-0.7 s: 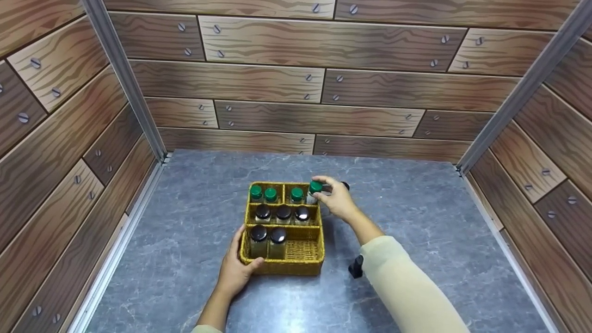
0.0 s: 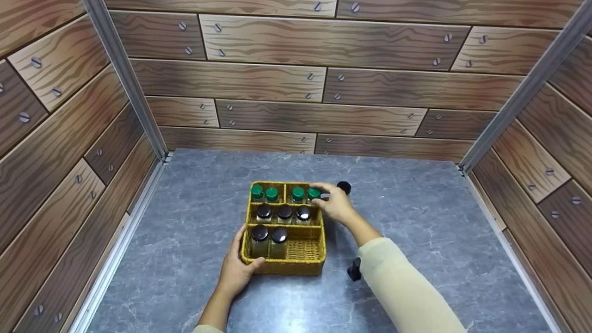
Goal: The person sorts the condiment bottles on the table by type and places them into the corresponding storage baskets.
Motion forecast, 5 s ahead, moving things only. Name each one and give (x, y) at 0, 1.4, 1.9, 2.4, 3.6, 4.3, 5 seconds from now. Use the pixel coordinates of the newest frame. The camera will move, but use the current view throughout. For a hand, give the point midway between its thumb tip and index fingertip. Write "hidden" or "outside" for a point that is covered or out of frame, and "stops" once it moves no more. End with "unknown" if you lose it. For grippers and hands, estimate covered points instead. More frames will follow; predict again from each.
right hand: (319, 197) (319, 197) (322, 195) (332, 190) (347, 190) stops

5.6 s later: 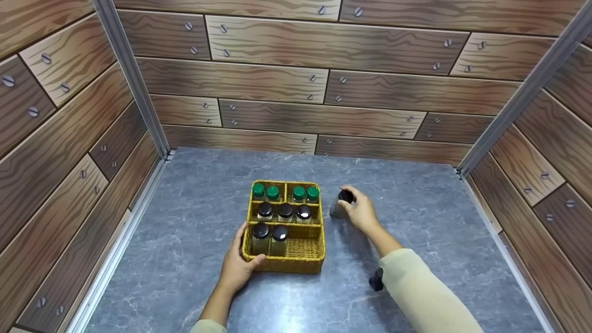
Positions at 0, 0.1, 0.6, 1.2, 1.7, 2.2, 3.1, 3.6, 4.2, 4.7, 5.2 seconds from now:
tall black-lidded glass spice jar: (340, 203) (341, 204) (347, 208) (347, 211) (342, 218) (327, 224) (306, 240) stops
right hand: (348, 198) (348, 199) (351, 202) (351, 206) (345, 212) (329, 219) (309, 236) stops

